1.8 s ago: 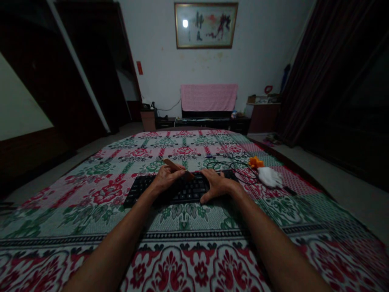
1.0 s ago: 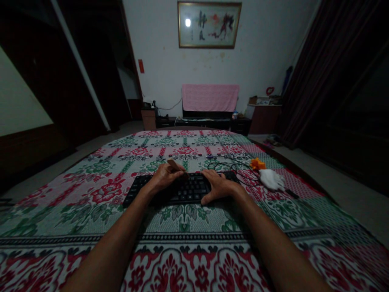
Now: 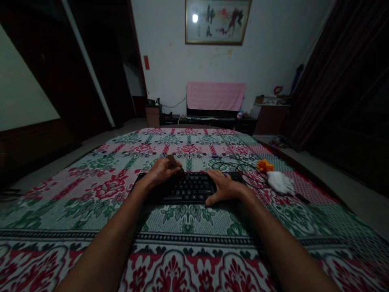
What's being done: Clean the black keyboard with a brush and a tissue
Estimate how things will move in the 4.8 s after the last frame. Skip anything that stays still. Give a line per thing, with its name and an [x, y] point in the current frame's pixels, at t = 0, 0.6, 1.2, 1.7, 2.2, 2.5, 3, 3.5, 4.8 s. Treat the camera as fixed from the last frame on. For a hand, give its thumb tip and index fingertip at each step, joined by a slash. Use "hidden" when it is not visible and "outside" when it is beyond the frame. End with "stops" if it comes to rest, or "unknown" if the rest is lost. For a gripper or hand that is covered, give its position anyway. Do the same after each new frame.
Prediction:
small wooden-handled brush: [176, 165] [170, 163] [164, 162] [149, 161] [138, 162] [145, 159] [183, 166] [178, 166] [178, 164]
left hand: [180, 169]/[181, 168] [175, 166]/[175, 167] [167, 164]/[165, 170] [152, 163]/[150, 167] [140, 163]/[138, 165] [147, 161]/[145, 164] [190, 166]/[188, 169] [184, 167]/[183, 172] [181, 164]/[182, 170]

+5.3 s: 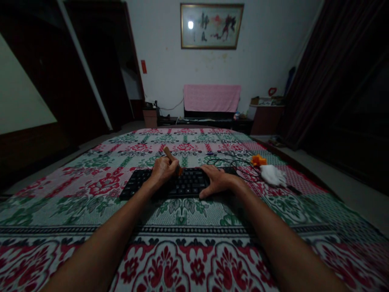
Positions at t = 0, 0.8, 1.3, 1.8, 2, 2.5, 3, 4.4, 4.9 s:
small wooden-handled brush: [173, 161] [182, 163] [177, 161] [179, 160] [180, 161] [183, 163] stops
left hand: [177, 161]/[177, 167] [187, 164]/[185, 165] [183, 160]/[181, 163] [184, 161]/[183, 161] [184, 163]/[183, 165] [187, 164]/[185, 167] [187, 164]/[186, 167] stops

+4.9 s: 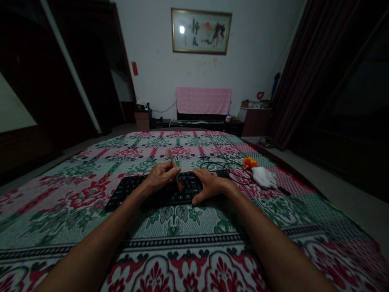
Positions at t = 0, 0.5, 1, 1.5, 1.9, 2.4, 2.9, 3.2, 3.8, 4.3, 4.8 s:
small wooden-handled brush: [175, 170] [179, 175] [172, 170] [167, 176] [169, 178] [176, 178] [174, 177] [168, 173] [172, 176] [173, 180] [170, 182]
left hand: [180, 170]/[178, 175] [183, 173]/[180, 179] [177, 169]/[175, 174] [172, 176]/[172, 177] [173, 176]/[173, 178] [181, 178]/[181, 181] [178, 176]/[177, 179] [173, 172]/[173, 173] [176, 177]/[176, 179] [177, 181]/[175, 186] [176, 182]/[173, 188]

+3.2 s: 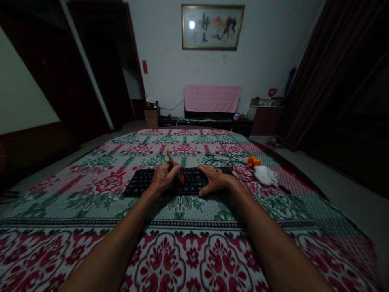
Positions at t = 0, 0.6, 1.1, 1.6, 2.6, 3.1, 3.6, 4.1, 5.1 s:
small wooden-handled brush: [176, 167] [179, 170] [180, 173] [178, 175] [176, 168] [175, 170] [172, 166] [176, 168] [168, 164]
left hand: [180, 166]/[180, 168] [183, 170]/[183, 172] [184, 174]/[182, 178] [182, 175]/[180, 180] [181, 169]/[180, 171] [177, 167]/[177, 172] [177, 167]/[177, 166] [181, 167]/[181, 169] [172, 162]/[171, 167]

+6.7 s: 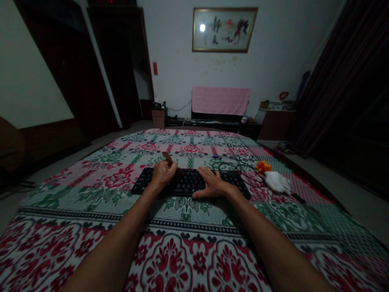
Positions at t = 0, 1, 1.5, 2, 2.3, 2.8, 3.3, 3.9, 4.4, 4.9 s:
small wooden-handled brush: [171, 164] [163, 164] [157, 163] [150, 161] [150, 161] [173, 163] [170, 163] [160, 162] [152, 161] [145, 160]
left hand: [174, 162]/[173, 169] [166, 162]/[166, 168] [159, 161]/[160, 167] [153, 161]/[153, 165] [152, 160]/[152, 164] [177, 162]/[178, 164] [171, 162]/[172, 166] [162, 160]/[162, 166] [156, 159]/[156, 164] [149, 159]/[148, 164]

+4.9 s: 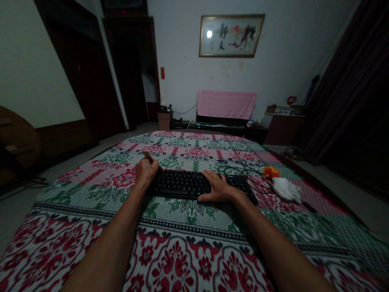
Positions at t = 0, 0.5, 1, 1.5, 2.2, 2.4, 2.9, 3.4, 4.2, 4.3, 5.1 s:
small wooden-handled brush: [152, 161] [148, 161] [144, 161] [172, 164] [178, 168] [175, 165] [174, 165] [172, 165] [166, 163] [169, 163] [179, 167]
left hand: [156, 160]/[155, 165] [150, 159]/[149, 164] [146, 159]/[145, 163] [178, 163]/[177, 166] [181, 166]/[182, 172] [181, 164]/[181, 169] [179, 164]/[179, 169] [175, 164]/[176, 169] [170, 162]/[169, 166] [174, 161]/[172, 165] [181, 166]/[182, 174]

